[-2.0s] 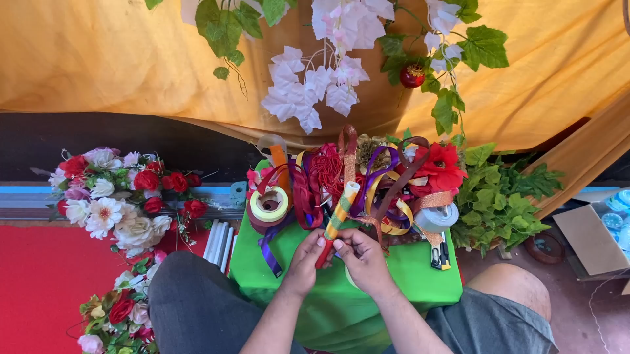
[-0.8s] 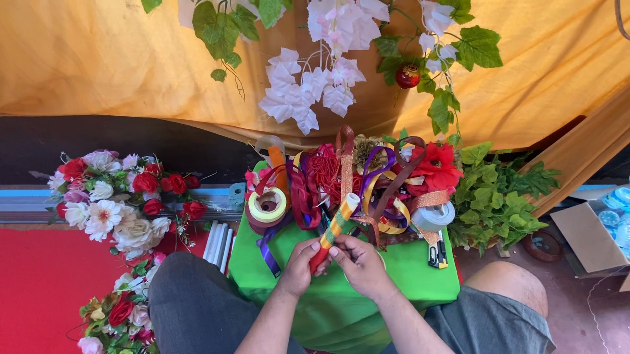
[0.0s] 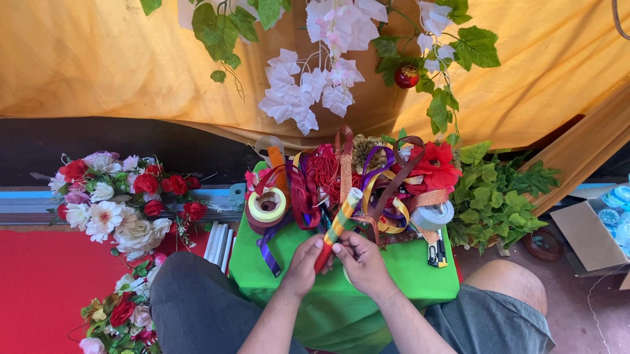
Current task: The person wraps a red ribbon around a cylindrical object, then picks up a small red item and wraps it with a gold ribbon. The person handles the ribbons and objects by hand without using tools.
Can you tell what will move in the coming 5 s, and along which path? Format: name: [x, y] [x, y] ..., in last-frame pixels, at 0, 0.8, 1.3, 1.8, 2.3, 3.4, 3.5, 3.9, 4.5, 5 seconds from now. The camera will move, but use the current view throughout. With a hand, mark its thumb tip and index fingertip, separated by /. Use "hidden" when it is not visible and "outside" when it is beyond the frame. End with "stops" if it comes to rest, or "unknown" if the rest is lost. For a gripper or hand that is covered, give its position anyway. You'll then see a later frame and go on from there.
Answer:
left hand: [322, 241]/[334, 252] [325, 241]/[336, 244] [316, 241]/[328, 262] [322, 239]/[333, 245] [323, 237]/[333, 248] [324, 244]/[332, 261] [322, 246]/[332, 266] [328, 242]/[336, 249] [327, 241]/[334, 236] [323, 240]/[331, 259]
right hand: [332, 248]/[327, 244] [335, 245]/[333, 243] [328, 251]/[325, 245] [332, 245]/[328, 240] [336, 244]/[335, 244] [334, 249]/[333, 246] [333, 252]/[328, 243] [336, 247]/[339, 243] [339, 244]/[345, 245] [334, 249]/[331, 240]

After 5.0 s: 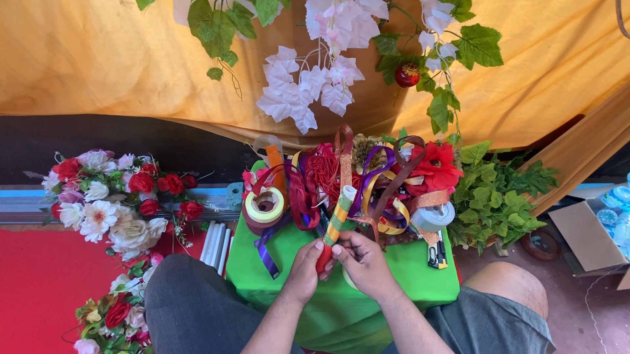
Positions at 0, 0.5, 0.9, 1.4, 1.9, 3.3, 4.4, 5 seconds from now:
left hand: [322, 241]/[330, 260] [321, 241]/[334, 249] [321, 243]/[332, 260] [326, 244]/[342, 252] [321, 242]/[329, 263] [325, 241]/[336, 256] [324, 237]/[333, 248] [323, 237]/[334, 243]

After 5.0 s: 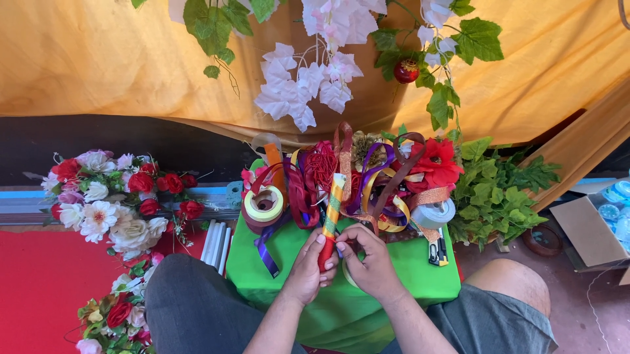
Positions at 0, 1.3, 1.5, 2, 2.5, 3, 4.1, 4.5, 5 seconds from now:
left hand: [324, 236]/[334, 241] [322, 236]/[334, 238] [323, 237]/[333, 240] [325, 239]/[333, 251] stops

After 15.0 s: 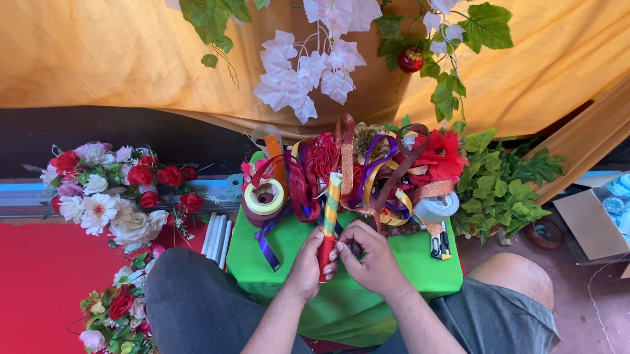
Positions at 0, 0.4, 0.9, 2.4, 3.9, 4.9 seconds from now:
left hand: [324, 233]/[332, 240] [323, 232]/[337, 238] [326, 232]/[334, 236] [316, 230]/[335, 236] [324, 235]/[335, 232] [321, 230]/[332, 220]

